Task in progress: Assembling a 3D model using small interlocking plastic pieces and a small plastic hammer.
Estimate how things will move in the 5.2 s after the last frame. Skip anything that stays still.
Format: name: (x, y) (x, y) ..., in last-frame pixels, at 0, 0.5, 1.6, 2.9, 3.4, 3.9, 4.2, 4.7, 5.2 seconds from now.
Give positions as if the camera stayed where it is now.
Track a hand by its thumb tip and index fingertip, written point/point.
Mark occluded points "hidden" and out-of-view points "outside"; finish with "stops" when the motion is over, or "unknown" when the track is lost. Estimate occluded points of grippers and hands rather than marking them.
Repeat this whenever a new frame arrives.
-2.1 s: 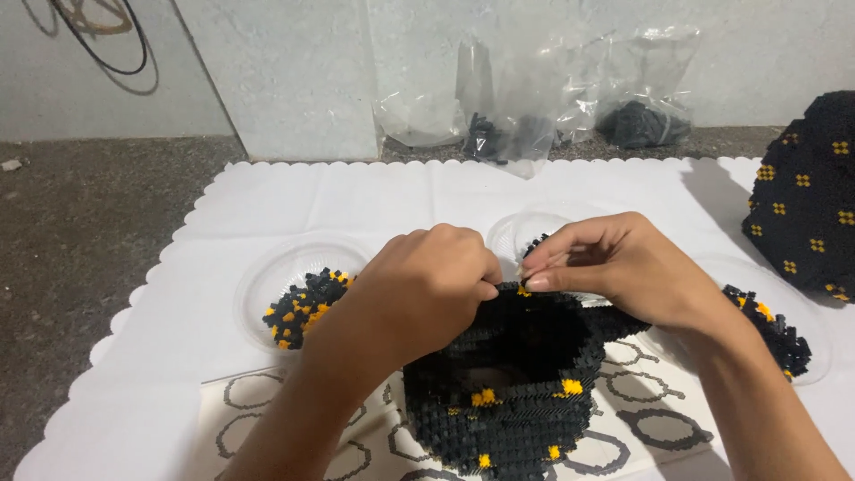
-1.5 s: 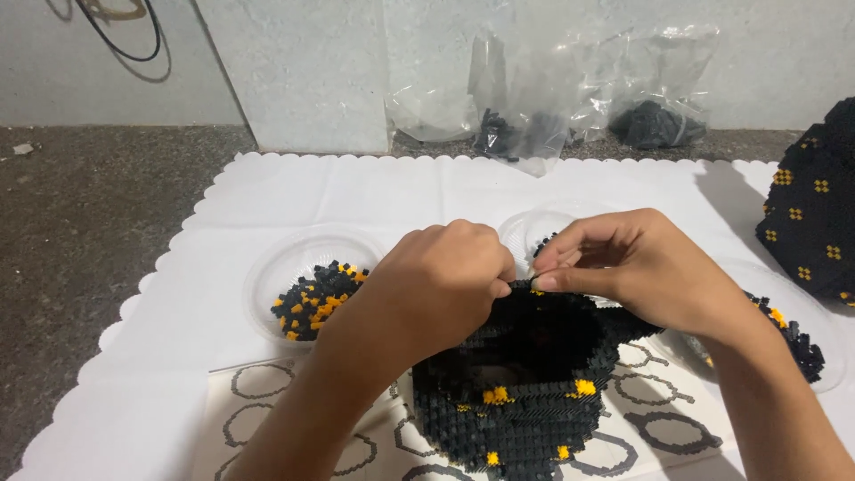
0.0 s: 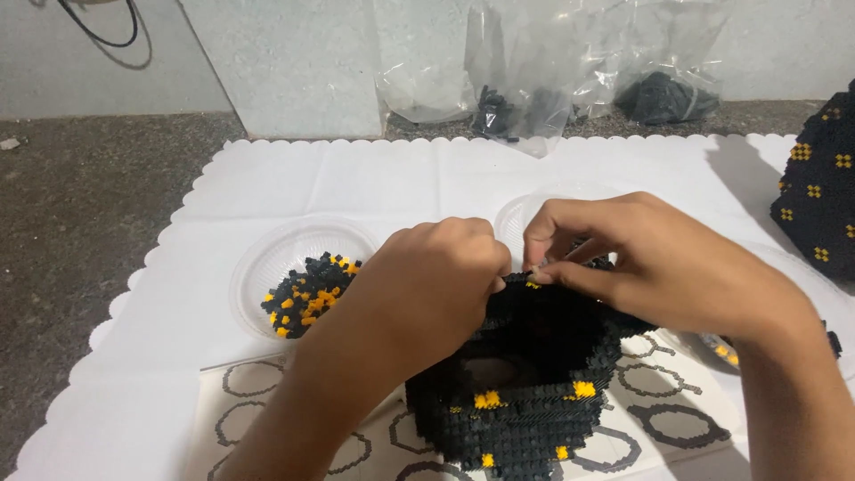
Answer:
tiny black plastic brick: hidden hidden hidden hidden hidden hidden (542, 249) (556, 235) (536, 252)
left hand: (474, 278)/(473, 291) (466, 278)/(463, 295) (459, 283)/(461, 294) (453, 279)/(460, 290) (448, 280)/(461, 291) (456, 281)/(469, 290) (521, 258)/(534, 252) (549, 234)/(569, 229) (511, 271)/(537, 245)
right hand: (548, 274)/(537, 274) (550, 273)/(544, 274) (546, 262)/(547, 276) (548, 260)/(549, 277) (552, 260)/(545, 277) (553, 269)/(541, 273) (562, 248)/(568, 235) (568, 235)/(576, 205) (552, 261)/(550, 240)

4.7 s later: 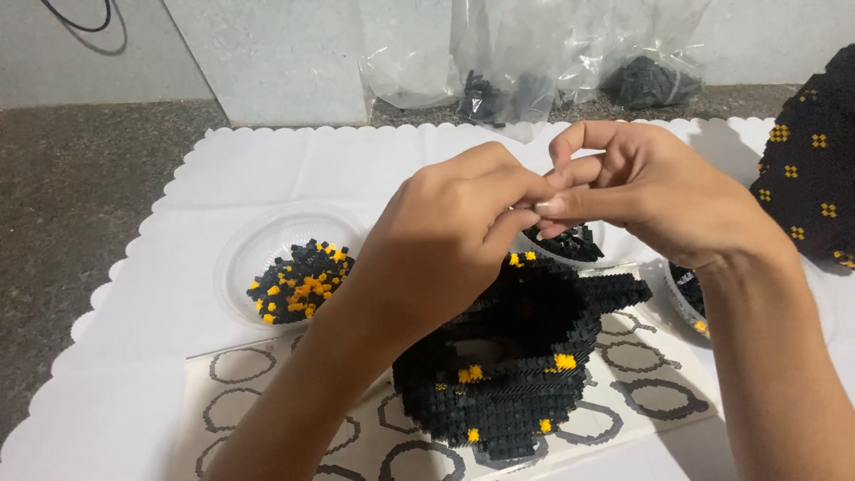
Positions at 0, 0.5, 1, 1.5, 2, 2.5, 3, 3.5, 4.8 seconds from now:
tiny black plastic brick: (536, 208) (517, 228) (511, 251) stops
left hand: (527, 206)/(546, 201) (491, 244)/(516, 218) (466, 264)/(473, 265) (464, 264)/(473, 263) (461, 262)/(474, 263) (472, 264)/(481, 249) (489, 239)/(512, 226) (503, 233)/(514, 224) (477, 231)/(485, 231)
right hand: (548, 210)/(556, 181) (533, 237)/(530, 216) (526, 253)/(525, 238) (528, 247)/(521, 229) (530, 250)/(522, 229) (535, 251)/(532, 228) (532, 246)/(553, 230) (537, 250)/(545, 223) (541, 253)/(532, 225)

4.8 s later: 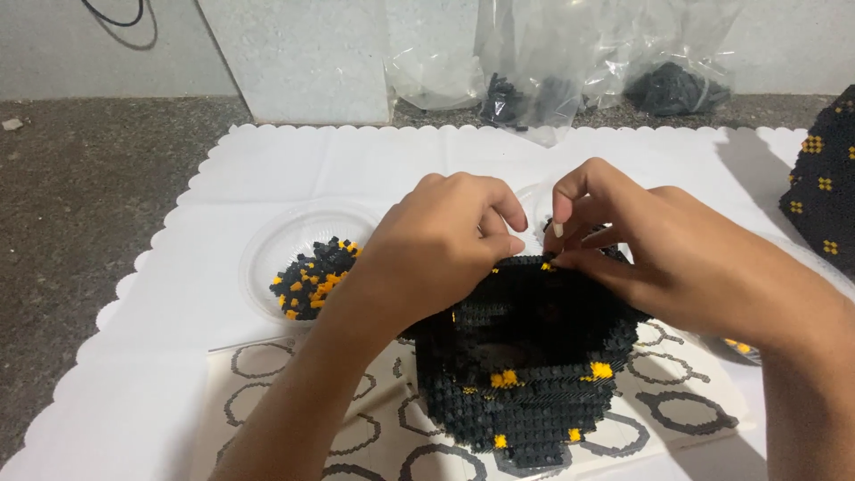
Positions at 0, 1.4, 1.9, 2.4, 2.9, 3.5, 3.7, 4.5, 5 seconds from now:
hollow black and yellow brick model with two arms: (525, 361) (550, 401) (536, 377) (571, 366) (622, 397) (651, 401) stops
left hand: (512, 236)/(518, 235) (580, 223)/(575, 225) (505, 328)/(484, 348) outside/(552, 449) outside/(600, 474) (637, 436)/(632, 433) (639, 434)/(628, 435) (641, 429)/(640, 440) (639, 437)/(644, 442)
right hand: (575, 260)/(568, 231) (601, 230)/(628, 184) (560, 428)/(619, 351) (630, 333)/(615, 273) (649, 244)/(593, 236) (661, 474)/(655, 363) (661, 475)/(657, 372) stops

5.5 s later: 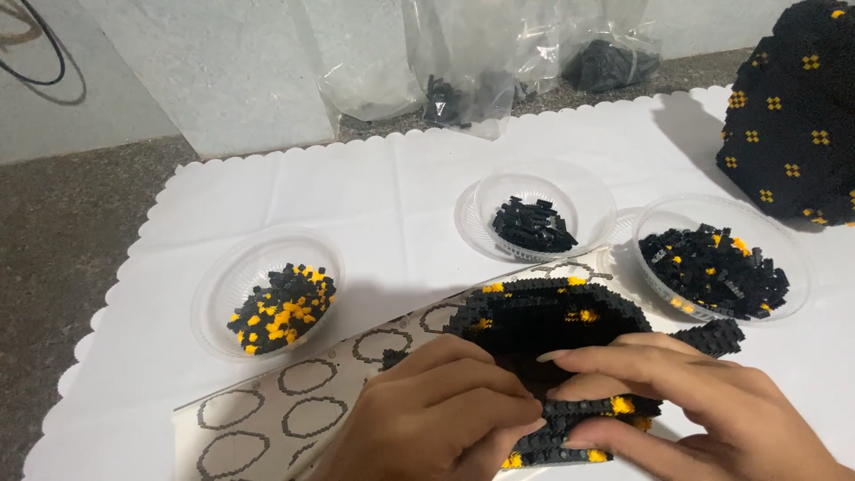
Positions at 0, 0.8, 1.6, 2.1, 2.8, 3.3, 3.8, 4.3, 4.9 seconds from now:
hollow black and yellow brick model with two arms: (553, 371) (554, 373) (554, 373) (554, 373) (551, 380) (539, 386) (549, 388) (534, 380) (537, 378)
small white plastic hammer: (318, 448) (318, 448) (318, 448) (318, 448) (318, 448) (318, 448) (312, 366) (469, 382) (525, 428)
left hand: (524, 411)/(534, 411) (532, 414)/(529, 420) (534, 406)/(537, 416) (527, 415)/(525, 423) (535, 429)/(555, 430) (342, 455)/(317, 417) (269, 430)/(298, 397) (404, 429)/(420, 395) (440, 452)/(465, 412)
right hand: (581, 440)/(556, 347) (583, 442)/(557, 345) (586, 443)/(559, 347) (586, 440)/(558, 343) (584, 449)/(561, 339) (584, 440)/(555, 353) (576, 429)/(533, 356) (557, 430)/(537, 330) (559, 438)/(538, 309)

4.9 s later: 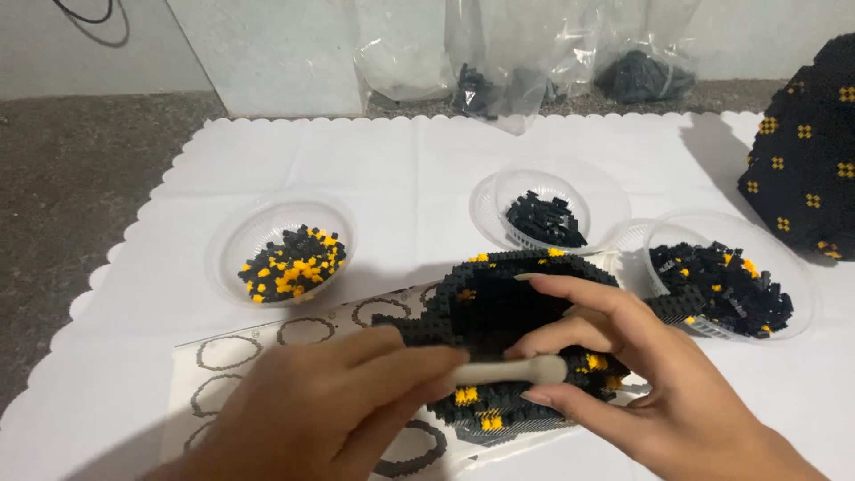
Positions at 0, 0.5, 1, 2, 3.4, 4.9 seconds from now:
hollow black and yellow brick model with two arms: (526, 343) (522, 351) (510, 326) (460, 261) (462, 273) (457, 270)
small white plastic hammer: (510, 370) (315, 331) (441, 382) (410, 311) (399, 319) hidden
left hand: (427, 385)/(455, 353) (313, 399)/(316, 385) (410, 395)/(410, 327) (385, 320)/(406, 339) (367, 332)/(395, 341) (378, 301)/(392, 260)
right hand: (540, 399)/(538, 276) (617, 413)/(741, 310) (510, 420)/(556, 302) (460, 331)/(544, 242) (470, 343)/(547, 249) (471, 340)/(540, 248)

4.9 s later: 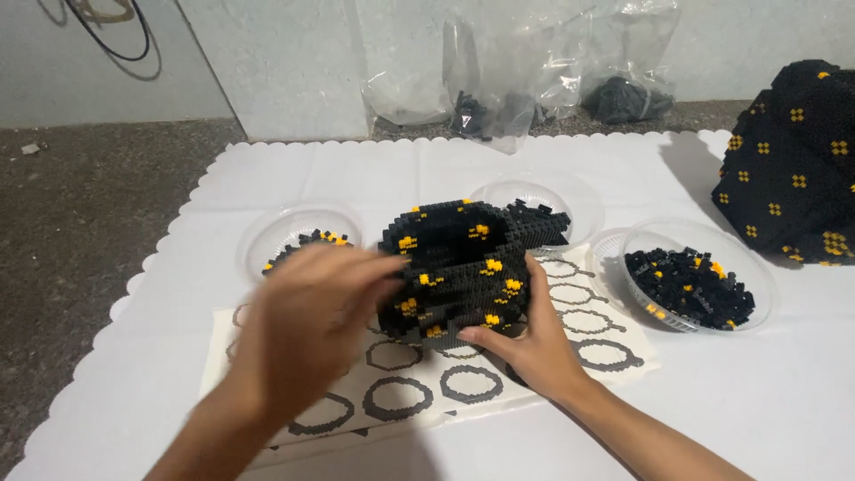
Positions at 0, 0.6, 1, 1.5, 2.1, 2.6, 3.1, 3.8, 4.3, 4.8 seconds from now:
left hand: (385, 288)/(396, 257) (390, 288)/(431, 253) (414, 269)/(454, 242) (440, 271)/(445, 272) (290, 266)/(318, 257) (284, 257)/(323, 239) (306, 218)/(313, 208) (430, 285)/(427, 270) (430, 285)/(425, 285) (418, 282)/(412, 279)
right hand: (464, 329)/(523, 252) (462, 331)/(521, 251) (464, 331)/(523, 251) (468, 329)/(525, 251) (458, 338)/(530, 258) (475, 328)/(568, 252) (441, 297)/(429, 248) (439, 297)/(442, 230) (441, 302)/(443, 231) (434, 300)/(437, 233)

